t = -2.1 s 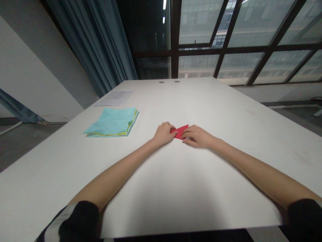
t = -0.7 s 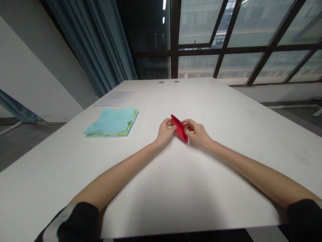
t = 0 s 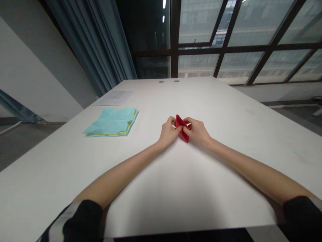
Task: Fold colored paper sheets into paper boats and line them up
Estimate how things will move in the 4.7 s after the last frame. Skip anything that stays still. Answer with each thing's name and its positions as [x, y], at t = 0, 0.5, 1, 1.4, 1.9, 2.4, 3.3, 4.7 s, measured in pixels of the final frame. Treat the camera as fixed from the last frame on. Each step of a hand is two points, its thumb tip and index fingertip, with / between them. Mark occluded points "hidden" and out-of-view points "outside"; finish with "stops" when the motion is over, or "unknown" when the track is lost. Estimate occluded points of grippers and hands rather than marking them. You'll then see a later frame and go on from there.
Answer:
left hand: [179, 127]/[178, 124] [177, 124]/[178, 122] [179, 124]/[180, 122] [179, 134]/[184, 133] [179, 135]/[182, 133] [181, 139]/[182, 133] [177, 132]/[182, 132] [172, 124]/[173, 124]
right hand: [186, 127]/[182, 124] [187, 123]/[184, 121] [187, 123]/[183, 121] [187, 131]/[181, 130] [186, 134]/[183, 132] [186, 133]/[184, 134] [185, 129]/[183, 128] [191, 125]/[188, 124]

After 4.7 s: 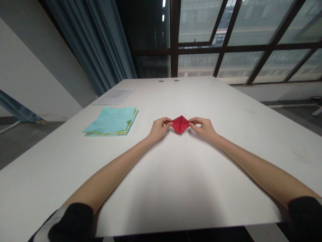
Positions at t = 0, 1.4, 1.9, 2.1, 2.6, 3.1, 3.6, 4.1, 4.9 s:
red paper boat: [181, 125] [183, 134] [182, 133] [182, 132] [180, 123] [182, 126] [182, 125] [182, 123] [183, 130]
left hand: [172, 123]/[173, 123] [182, 135]/[182, 134] [183, 135]/[173, 134] [181, 134]/[175, 131] [182, 123]/[178, 125] [176, 126]/[179, 122] [179, 124]/[179, 123] [180, 125]/[177, 120] [181, 126]/[182, 126]
right hand: [191, 124]/[188, 123] [185, 133]/[187, 133] [185, 133]/[183, 130] [185, 132]/[185, 130] [180, 129]/[182, 127] [186, 127]/[182, 119] [185, 125]/[183, 122] [181, 129]/[182, 125] [183, 125]/[183, 125]

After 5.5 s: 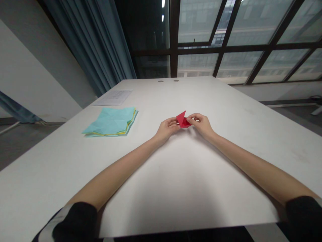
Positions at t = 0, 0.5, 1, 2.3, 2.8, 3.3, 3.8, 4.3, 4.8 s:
red paper boat: [183, 121] [182, 125] [180, 121] [181, 130] [180, 131] [199, 105] [200, 104] [202, 102] [202, 102]
left hand: [182, 127]/[180, 120] [182, 128]/[178, 122] [179, 122]/[177, 123] [178, 130]/[179, 127] [178, 130]/[180, 128] [177, 132]/[174, 124] [176, 132]/[172, 124] unknown
right hand: [188, 119]/[187, 120] [184, 124]/[183, 124] [181, 130]/[182, 129] [185, 131]/[184, 130] [185, 131]/[184, 132] [202, 106]/[201, 106] [200, 104]/[201, 104] [200, 99]/[199, 96] [187, 128]/[186, 118]

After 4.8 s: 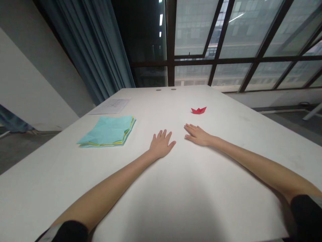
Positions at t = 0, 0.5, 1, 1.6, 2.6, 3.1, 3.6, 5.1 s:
light blue paper sheet: [108, 130] [108, 130] [109, 132] hidden [167, 143] [178, 140] [179, 138] [177, 136]
left hand: [175, 142]/[171, 133] [175, 142]/[171, 133] [129, 129]/[121, 126] unknown

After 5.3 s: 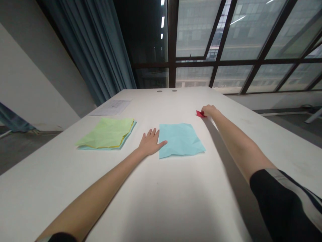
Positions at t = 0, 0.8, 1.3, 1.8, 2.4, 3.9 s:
left hand: [167, 142]/[160, 130] [168, 142]/[161, 131] [165, 140]/[163, 135] [161, 139]/[162, 136] [168, 136]/[170, 135] [162, 129]/[162, 122]
right hand: [202, 115]/[202, 114] [193, 134]/[194, 125] [193, 138]/[195, 129] unknown

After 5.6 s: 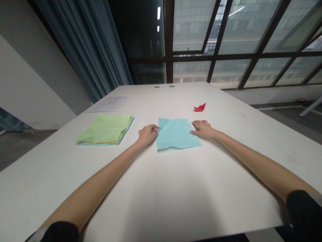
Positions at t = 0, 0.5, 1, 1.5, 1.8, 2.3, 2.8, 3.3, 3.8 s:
light blue paper sheet: [177, 134] [177, 134] [179, 141] [180, 141] [180, 142] [176, 142] stops
left hand: [157, 134]/[159, 129] [158, 131]/[159, 129] [155, 136]/[164, 136] [180, 142]/[178, 131] [177, 148]/[175, 134] [167, 147]/[166, 133] [153, 124]/[155, 119] [160, 138]/[157, 132] [157, 139]/[157, 133]
right hand: [190, 132]/[191, 123] [190, 132]/[189, 125] [197, 133]/[190, 134] [183, 143]/[178, 131] [186, 150]/[179, 133] [188, 150]/[179, 136] [186, 125]/[185, 127] [194, 131]/[192, 128] [196, 133]/[194, 132]

